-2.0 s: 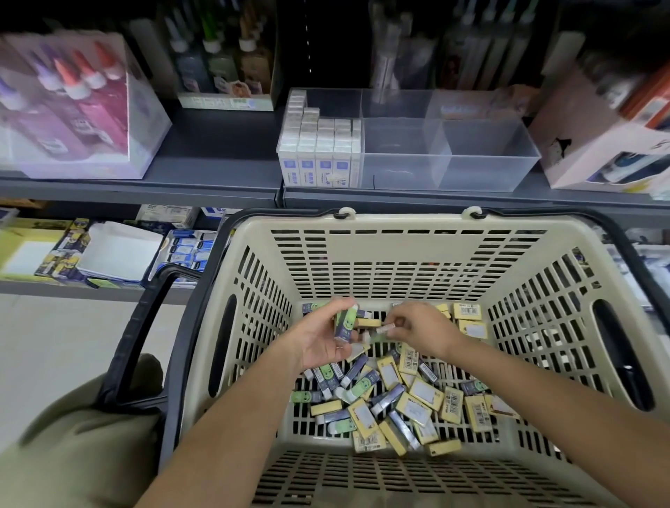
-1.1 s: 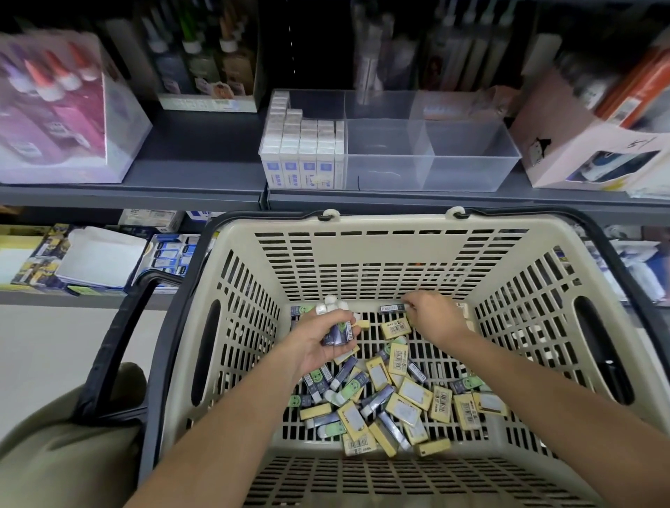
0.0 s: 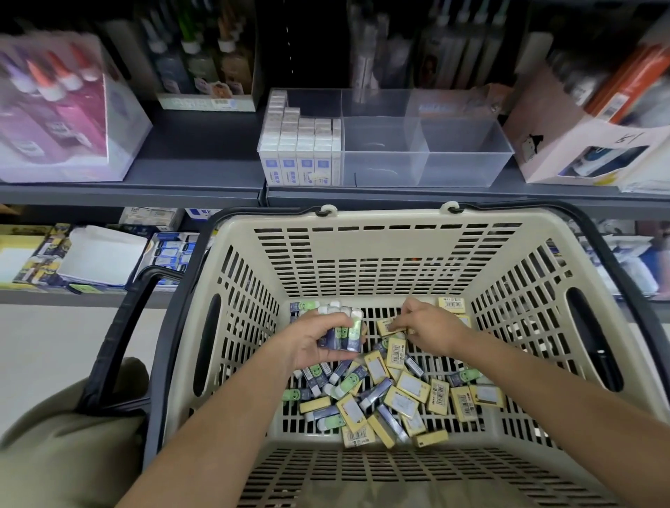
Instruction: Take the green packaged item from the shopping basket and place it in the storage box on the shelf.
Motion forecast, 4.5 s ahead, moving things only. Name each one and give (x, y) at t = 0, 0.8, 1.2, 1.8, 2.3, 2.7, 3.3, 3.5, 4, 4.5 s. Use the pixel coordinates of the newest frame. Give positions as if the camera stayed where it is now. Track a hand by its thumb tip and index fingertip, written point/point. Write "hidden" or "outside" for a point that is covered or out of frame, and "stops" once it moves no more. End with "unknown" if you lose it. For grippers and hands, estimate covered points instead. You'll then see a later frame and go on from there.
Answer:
bunch of green and navy erasers: (341, 328) (334, 307) (342, 251) (308, 163) (308, 156) (314, 157) (303, 160) stops
green and navy eraser: hidden (385, 309) (385, 253) (360, 143) (351, 164) (349, 162) (345, 158) stops
green and navy eraser: hidden hidden hidden hidden hidden (341, 157) (350, 141) (351, 152) hidden hidden
green and navy eraser: hidden hidden hidden hidden hidden hidden hidden (321, 152) (332, 143) (351, 140)
left hand: (358, 329)/(352, 322) (358, 309)/(346, 299) (363, 256)/(351, 235) (328, 168)/(310, 155) (329, 165)/(316, 154) (336, 167)/(328, 158) (323, 171)/(316, 168) (324, 170)/(319, 163) (329, 155)/(326, 150) (316, 161)/(311, 158)
right hand: (406, 329)/(387, 325) (388, 306)/(383, 301) (394, 242)/(391, 230) (356, 134)/(355, 132) (355, 139)/(345, 149) (339, 140)/(341, 142) (346, 124)/(353, 123) (348, 137)/(349, 141) (339, 120)/(336, 120) (351, 121)/(350, 121)

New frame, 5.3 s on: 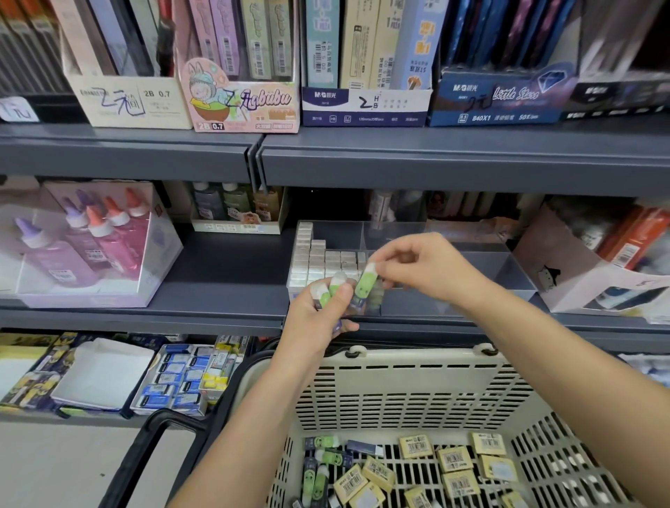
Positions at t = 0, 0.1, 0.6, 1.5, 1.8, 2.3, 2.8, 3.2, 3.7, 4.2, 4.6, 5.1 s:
green and navy eraser: (364, 285) (377, 264) (375, 276) hidden hidden hidden hidden hidden hidden hidden hidden hidden
green and navy eraser: hidden hidden (339, 277) (390, 238) (377, 259) stops
green and navy eraser: hidden hidden hidden (324, 283) (336, 279) (352, 291) (406, 266) (388, 296) stops
left hand: (348, 285)/(353, 284) (341, 278)/(350, 279) (345, 283)/(348, 288) (334, 284)/(340, 285) (342, 279)/(352, 271) (354, 296)/(352, 276) (343, 298)/(347, 283) (348, 302)/(351, 289) (349, 302)/(352, 290) (348, 302)/(352, 290) (342, 311)/(351, 303) (332, 442)/(337, 433)
right hand: (372, 267)/(368, 268) (388, 248)/(384, 244) (377, 261)/(369, 261) (390, 234)/(393, 229) (381, 248)/(378, 245) (387, 255)/(381, 257) (408, 254)/(407, 255) (399, 274)/(388, 281) (390, 256)/(392, 271) (387, 263)/(376, 269) (405, 259)/(392, 261) (402, 478)/(400, 480)

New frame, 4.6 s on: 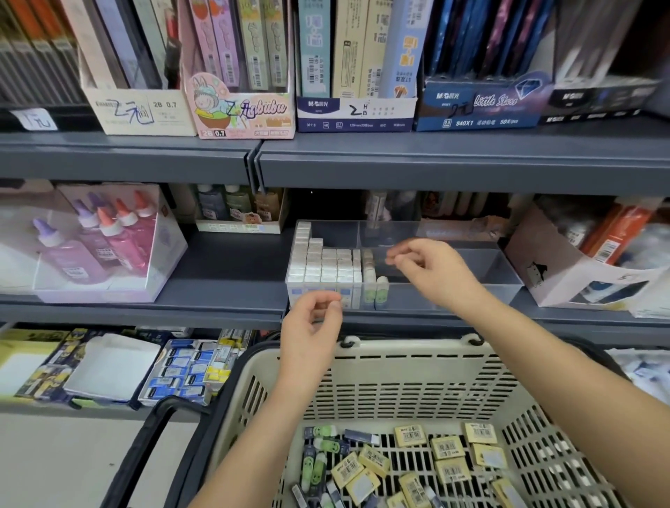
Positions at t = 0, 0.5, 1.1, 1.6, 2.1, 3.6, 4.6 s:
second bunch of green and navy erasers: hidden hidden (324, 461) (332, 432) (340, 449) (345, 436) (341, 299)
green and navy eraser: (360, 437) (360, 437) (334, 448) (373, 433) (384, 437) (372, 434) (385, 272)
left hand: (337, 304)/(344, 297) (329, 430)/(334, 422) (333, 476)/(312, 446) (344, 443)/(344, 436) (361, 432)/(352, 425) (361, 426)/(362, 410) (357, 302)/(346, 285)
right hand: (396, 255)/(384, 257) (395, 464)/(393, 466) (338, 453)/(345, 433) (373, 442)/(383, 439) (378, 445)/(372, 435) (381, 424)/(377, 420) (384, 260)/(381, 261)

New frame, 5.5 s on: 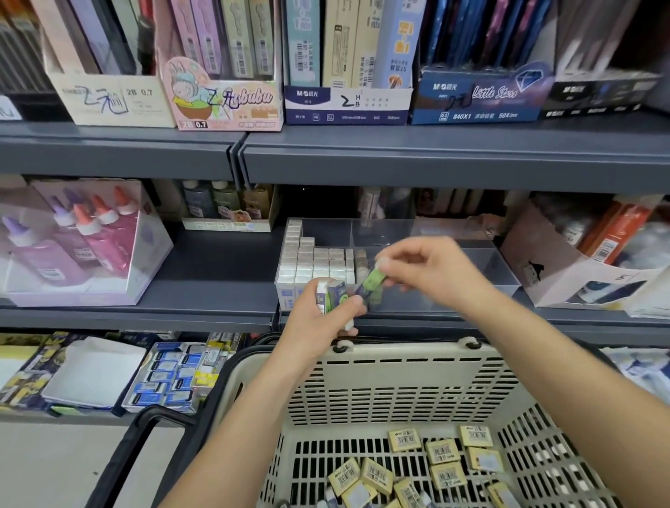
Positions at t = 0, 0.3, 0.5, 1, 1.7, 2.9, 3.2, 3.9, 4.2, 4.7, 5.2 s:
second bunch of green and navy erasers: (332, 299) (326, 293) (325, 292) (331, 295) (320, 291) (325, 297) hidden hidden hidden hidden hidden
green and navy eraser: (370, 283) (379, 259) (374, 273) hidden hidden hidden hidden hidden hidden hidden hidden
green and navy eraser: hidden hidden hidden hidden hidden (349, 292) (346, 292) (378, 245) (373, 260) hidden hidden
green and navy eraser: hidden hidden hidden hidden hidden hidden (313, 293) (310, 293) (325, 275) (342, 287) (347, 290)
left hand: (360, 299)/(348, 287) (350, 290)/(337, 282) (346, 292)/(334, 282) (352, 297)/(348, 288) (342, 284)/(343, 282) (350, 297)/(350, 288) (345, 291)/(338, 284) (310, 284)/(320, 279) (325, 280)/(327, 269) (344, 293)/(340, 269) (343, 288)/(335, 273)
right hand: (381, 260)/(377, 257) (377, 248)/(373, 245) (374, 259)/(368, 261) (362, 270)/(351, 263) (369, 301)/(364, 288) (360, 274)/(349, 268) (355, 300)/(355, 289) (380, 241)/(376, 239) (375, 250)/(372, 250) (360, 266)/(356, 265) (397, 254)/(382, 253)

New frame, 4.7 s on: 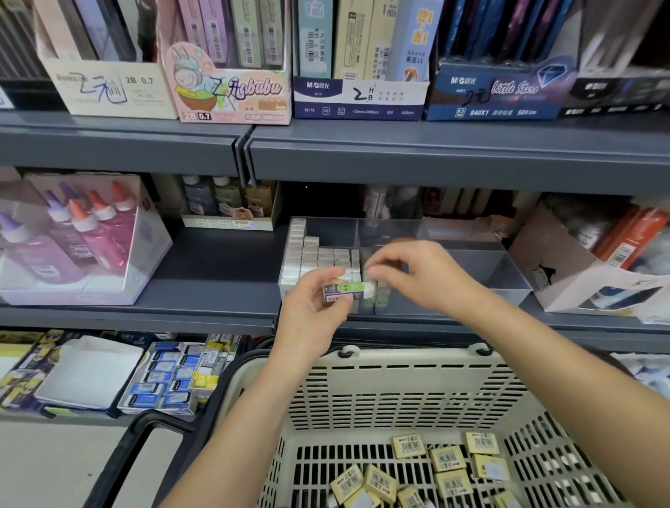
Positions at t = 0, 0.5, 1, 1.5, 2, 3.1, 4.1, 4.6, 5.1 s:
green and navy eraser: (349, 289) (353, 292) (351, 294) (367, 302) (369, 296) (395, 294) stops
left hand: (350, 296)/(347, 271) (350, 291)/(342, 275) (348, 293)/(340, 278) (365, 299)/(367, 282) (370, 304)/(373, 290) (348, 306)/(350, 297) outside/(305, 490) outside/(339, 481) outside/(349, 499)
right hand: (368, 268)/(363, 267) (405, 256)/(390, 254) (399, 273)/(390, 270) (370, 291)/(365, 279) (375, 305)/(369, 288) (410, 297)/(401, 268) outside/(333, 494) outside outside/(385, 506)

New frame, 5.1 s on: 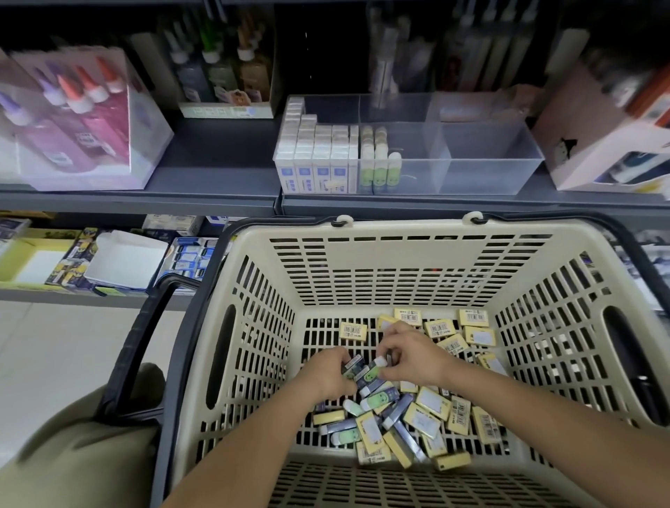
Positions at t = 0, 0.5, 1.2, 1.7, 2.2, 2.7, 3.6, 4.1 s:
third bunch of green and navy erasers: (354, 368) (376, 329) (344, 325) (338, 338) (347, 336) (345, 348) (344, 363) (361, 327)
green and navy eraser: hidden hidden hidden hidden (376, 384) (376, 384) (377, 389) (383, 315)
left hand: (355, 378)/(350, 357) (384, 309)/(396, 325) (353, 327)/(354, 329) (354, 336)/(352, 335) (365, 335)/(355, 329) (361, 359)/(359, 343) (368, 370)/(361, 355) (381, 325)/(374, 312)
right hand: (377, 371)/(379, 359) (369, 342)/(369, 304) (399, 325)/(390, 323) (364, 353)/(363, 319) (368, 357)/(370, 319) (368, 367)/(367, 338) (383, 402)/(380, 373) (373, 334)/(384, 324)

